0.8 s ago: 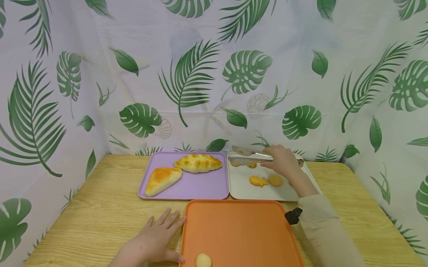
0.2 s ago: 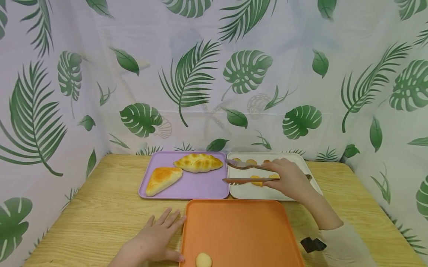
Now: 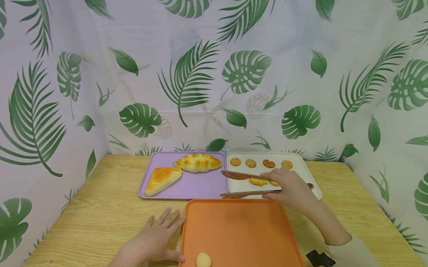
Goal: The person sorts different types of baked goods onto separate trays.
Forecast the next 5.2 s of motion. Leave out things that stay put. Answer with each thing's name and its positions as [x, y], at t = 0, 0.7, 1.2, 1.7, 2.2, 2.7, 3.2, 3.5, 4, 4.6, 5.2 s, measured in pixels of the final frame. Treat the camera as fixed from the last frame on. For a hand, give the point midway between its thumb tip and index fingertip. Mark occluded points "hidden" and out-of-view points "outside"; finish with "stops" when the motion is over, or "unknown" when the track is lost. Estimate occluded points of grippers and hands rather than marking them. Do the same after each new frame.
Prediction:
metal tongs: [261, 186] [248, 225] [236, 240] [240, 239] [233, 242] [248, 229] [260, 208] [261, 194] [261, 179] [264, 174] [264, 174]
pale round cookie: [203, 260] [203, 260] [203, 260] [203, 258] [202, 257] [217, 241] [228, 215] [230, 199] [232, 182] [239, 176] [239, 178]
right hand: [264, 182] [253, 218] [241, 232] [244, 231] [238, 234] [251, 223] [261, 204] [263, 192] [263, 177] [266, 173] [266, 174]

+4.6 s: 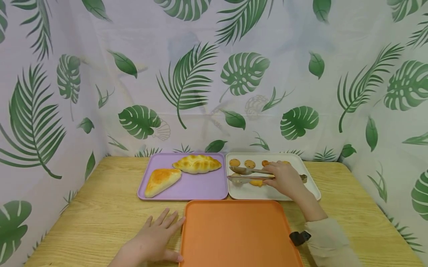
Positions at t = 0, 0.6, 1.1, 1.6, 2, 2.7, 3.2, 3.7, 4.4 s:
metal tongs: [263, 174] [263, 174] [263, 174] [285, 176] [311, 189] [342, 219] [345, 224] [348, 226] hidden
right hand: [265, 173] [265, 174] [265, 173] [283, 175] [307, 187] [335, 214] [337, 217] [339, 219] unknown

